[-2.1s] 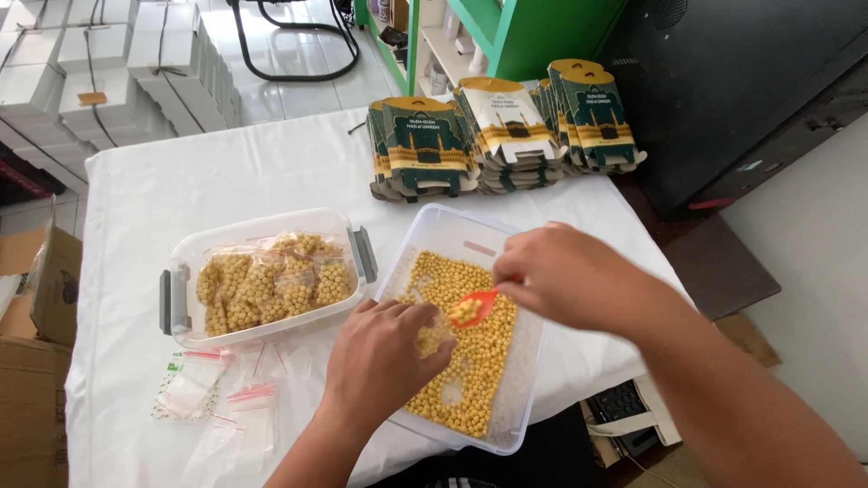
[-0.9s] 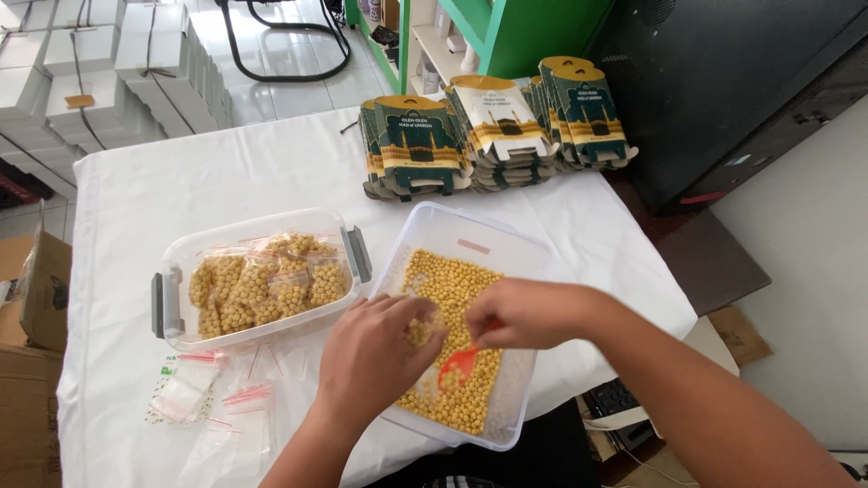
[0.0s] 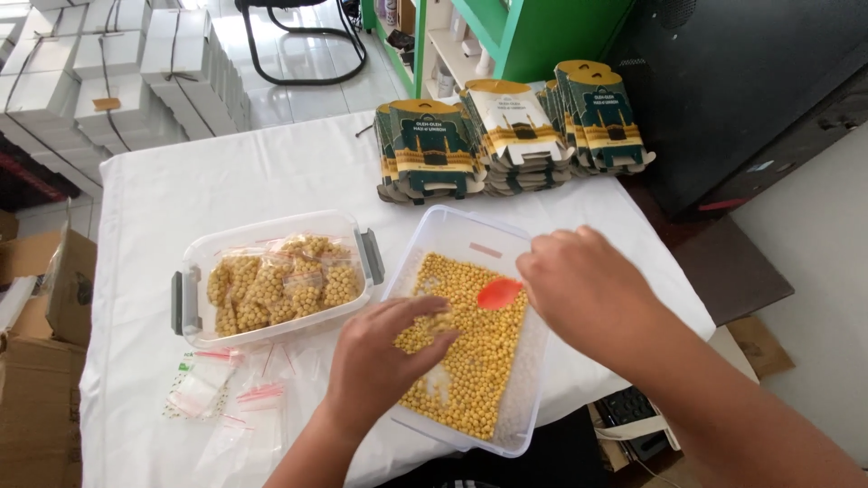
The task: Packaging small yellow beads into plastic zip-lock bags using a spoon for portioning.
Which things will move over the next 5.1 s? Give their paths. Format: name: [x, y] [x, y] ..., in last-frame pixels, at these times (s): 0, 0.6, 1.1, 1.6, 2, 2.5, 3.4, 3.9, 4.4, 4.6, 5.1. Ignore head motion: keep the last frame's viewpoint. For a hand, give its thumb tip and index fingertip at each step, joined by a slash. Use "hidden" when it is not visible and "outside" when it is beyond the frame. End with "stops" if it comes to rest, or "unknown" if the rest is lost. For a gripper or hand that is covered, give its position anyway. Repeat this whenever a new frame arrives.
red plastic spoon: [509, 289] [447, 376] stops
small clear zip-lock bag: [222, 445] [222, 445] [222, 445] [222, 445] [222, 445] [222, 445] [200, 479] [190, 475] [159, 476] [229, 413] [447, 305]
left hand: [457, 336]/[448, 307] [452, 332]/[429, 319] [427, 313]/[427, 286] [427, 313]/[428, 310] [423, 312]/[425, 315] [414, 307]/[414, 313] [220, 484]/[204, 459] [207, 480]/[195, 458] [173, 467]/[181, 476] [249, 402]/[237, 400] [447, 304]/[448, 298]
right hand: [533, 279]/[544, 300] [421, 356]/[441, 331] [436, 311]/[437, 321] [441, 308]/[438, 312] [440, 307]/[442, 315] [438, 308]/[449, 323] [436, 333]/[444, 336] [435, 330]/[445, 333] [432, 330]/[441, 334] [427, 332]/[439, 330] [451, 298]/[457, 299]

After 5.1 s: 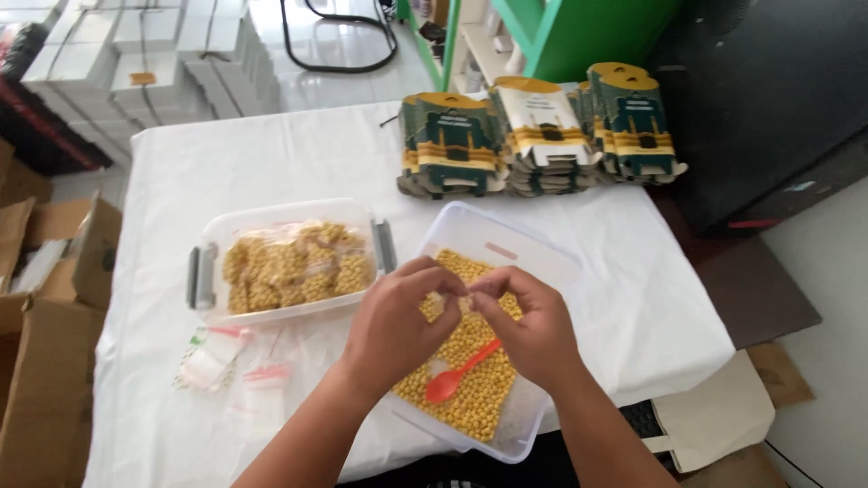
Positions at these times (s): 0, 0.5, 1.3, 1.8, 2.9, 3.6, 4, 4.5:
red plastic spoon: [460, 373] [460, 373] [460, 373] [460, 373] [460, 373] [460, 373] [478, 401] hidden
small clear zip-lock bag: [462, 304] [464, 283] [463, 309] [459, 305] [475, 314] [458, 304] [449, 290] [450, 292]
left hand: [462, 303]/[463, 296] [452, 285]/[453, 275] [469, 310]/[467, 309] [456, 302]/[454, 310] [486, 329]/[482, 301] [477, 314]/[471, 282] [462, 306]/[454, 275] [467, 308]/[458, 267]
right hand: [466, 297]/[473, 298] [471, 287]/[470, 304] [456, 307]/[477, 322] [460, 304]/[474, 324] [467, 300]/[490, 322] [492, 287]/[479, 307] [496, 363]/[498, 368] [506, 270]/[506, 275]

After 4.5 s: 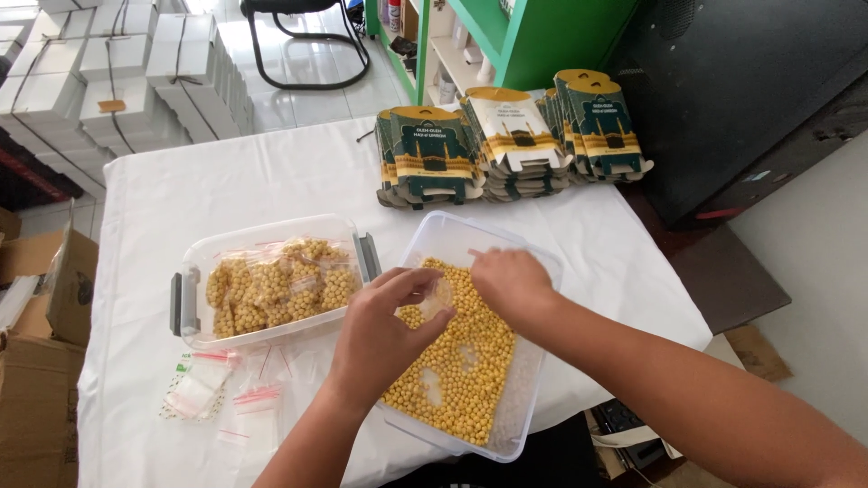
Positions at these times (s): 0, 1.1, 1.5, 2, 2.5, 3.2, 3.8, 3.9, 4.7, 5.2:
red plastic spoon: hidden [475, 387] [506, 327] [516, 289] [467, 384] [499, 301] [482, 375] [485, 394] [506, 304] [507, 303]
small clear zip-lock bag: [433, 298] [440, 321] [444, 322] [443, 321] [442, 312] [449, 326] [449, 308] [450, 310] [449, 328] [445, 324]
left hand: [452, 314]/[440, 274] [456, 335]/[456, 300] [459, 336]/[457, 305] [455, 333]/[453, 299] [461, 324]/[456, 288] [458, 338]/[457, 302] [467, 321]/[466, 282] [465, 322]/[465, 283] [455, 344]/[458, 311] [456, 333]/[456, 308]
right hand: [489, 274]/[489, 279] [492, 372]/[491, 376] [527, 319]/[514, 321] [544, 284]/[553, 292] [486, 372]/[491, 373] [520, 296]/[534, 310] [485, 353]/[496, 361] [489, 366]/[496, 369] [520, 301]/[527, 308] [528, 297]/[536, 307]

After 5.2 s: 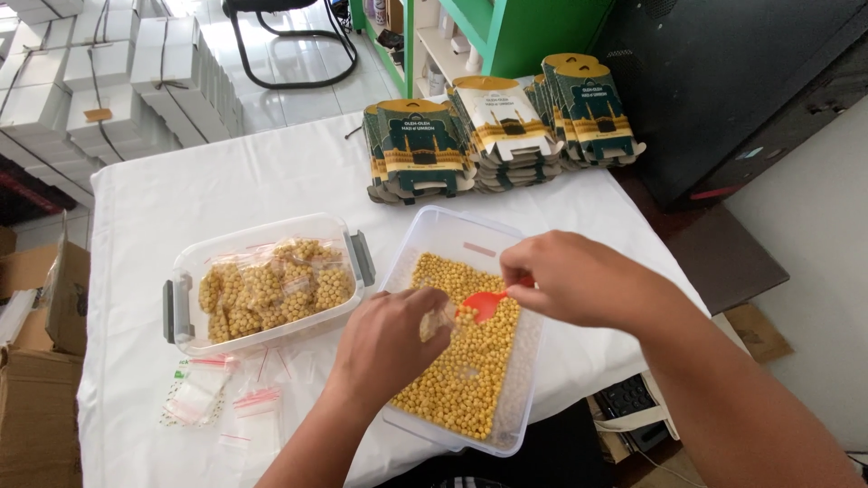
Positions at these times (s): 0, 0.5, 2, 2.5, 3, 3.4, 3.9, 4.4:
red plastic spoon: [494, 300] [462, 337] [501, 294] [464, 384] stops
small clear zip-lock bag: [435, 323] [432, 300] [437, 312] [440, 306] [448, 310] [446, 311] [447, 313] [362, 290]
left hand: [447, 331]/[446, 306] [440, 306]/[441, 272] [451, 321]/[445, 289] [453, 315]/[437, 292] [439, 297]/[440, 295] [436, 295]/[438, 296] [437, 297]/[440, 301] [341, 273]/[344, 269]
right hand: [516, 292]/[525, 301] [482, 330]/[488, 332] [525, 292]/[546, 300] [447, 315]/[459, 318] [458, 295]/[458, 301] [452, 300]/[452, 302] [450, 303]/[453, 309] [440, 319]/[459, 321]

